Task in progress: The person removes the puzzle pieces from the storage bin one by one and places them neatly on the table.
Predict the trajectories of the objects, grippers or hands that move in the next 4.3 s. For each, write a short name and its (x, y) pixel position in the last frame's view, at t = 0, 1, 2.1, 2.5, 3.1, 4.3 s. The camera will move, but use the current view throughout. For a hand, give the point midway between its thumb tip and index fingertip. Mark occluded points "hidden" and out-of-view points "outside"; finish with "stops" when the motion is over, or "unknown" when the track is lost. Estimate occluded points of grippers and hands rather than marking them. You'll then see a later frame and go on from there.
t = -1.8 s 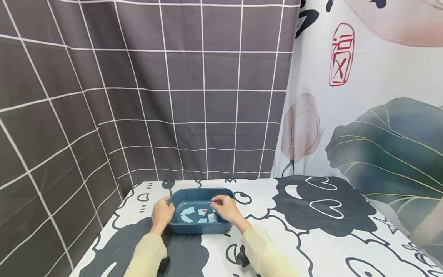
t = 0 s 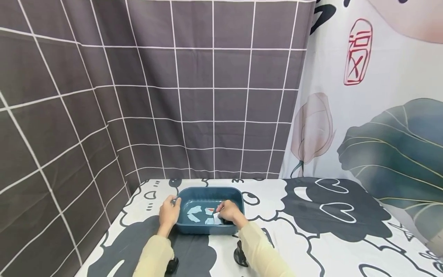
light blue squarish puzzle piece: (217, 219) (220, 200) (259, 216) stops
right hand: (221, 217) (225, 196) (265, 212) (269, 208) (237, 199) (211, 221)

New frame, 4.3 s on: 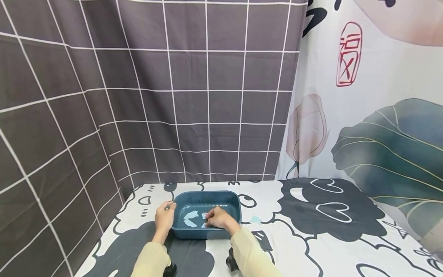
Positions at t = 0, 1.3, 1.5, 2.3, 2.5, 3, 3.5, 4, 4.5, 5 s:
light blue jagged puzzle piece: (206, 225) (203, 221) (205, 214) (243, 200) (256, 204) (269, 214) (270, 218) stops
right hand: (208, 225) (208, 221) (212, 213) (253, 201) (266, 205) (280, 217) (281, 217) (250, 204) (218, 206) (197, 222)

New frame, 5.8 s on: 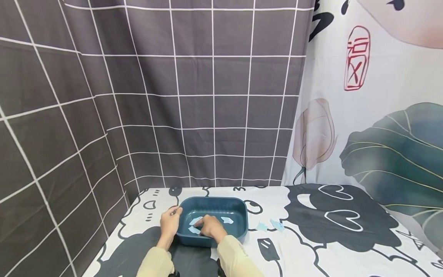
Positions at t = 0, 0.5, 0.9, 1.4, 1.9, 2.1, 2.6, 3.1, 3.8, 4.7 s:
light blue elongated puzzle piece: (195, 230) (195, 233) (195, 233) (194, 232) (202, 224) (206, 221) (222, 209) (253, 209) (291, 222) (290, 224)
right hand: (199, 233) (200, 235) (203, 233) (201, 233) (208, 227) (213, 223) (229, 212) (260, 213) (301, 225) (300, 227)

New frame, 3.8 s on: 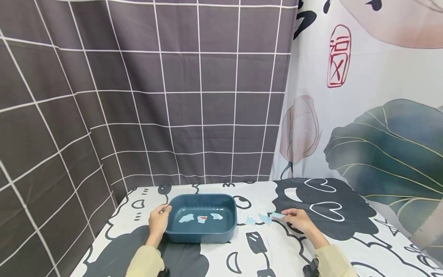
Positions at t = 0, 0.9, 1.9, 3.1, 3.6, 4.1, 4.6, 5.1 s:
small light blue puzzle piece: (217, 216) (217, 216) (217, 216) (213, 215) (213, 217) (210, 210) (220, 193) (254, 191)
right hand: (287, 218) (286, 220) (229, 208) (217, 215) (218, 221) (212, 210) (222, 194) (257, 192)

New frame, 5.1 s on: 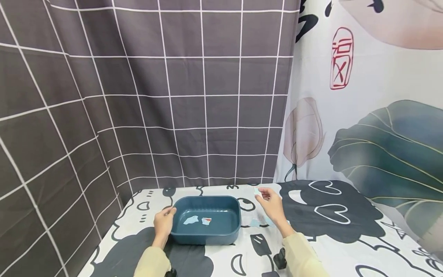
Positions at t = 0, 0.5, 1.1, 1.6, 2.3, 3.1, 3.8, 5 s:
small light blue puzzle piece: (258, 192) (291, 204) (293, 221) stops
right hand: (261, 194) (296, 207) (299, 223) (301, 215) (256, 202) (212, 213) (207, 222) (207, 222)

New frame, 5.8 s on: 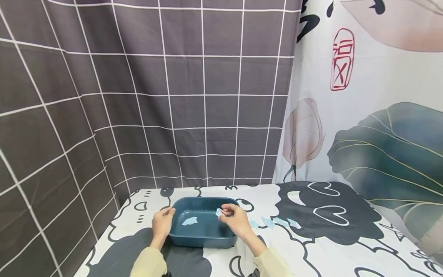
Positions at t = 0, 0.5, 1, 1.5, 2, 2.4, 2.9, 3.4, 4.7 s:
light blue puzzle piece with red patch: (221, 212) (236, 210) (266, 208) (293, 214) (303, 220) stops
right hand: (223, 215) (239, 212) (269, 212) (299, 216) (309, 223) (310, 220) (290, 210) (246, 205) (195, 220)

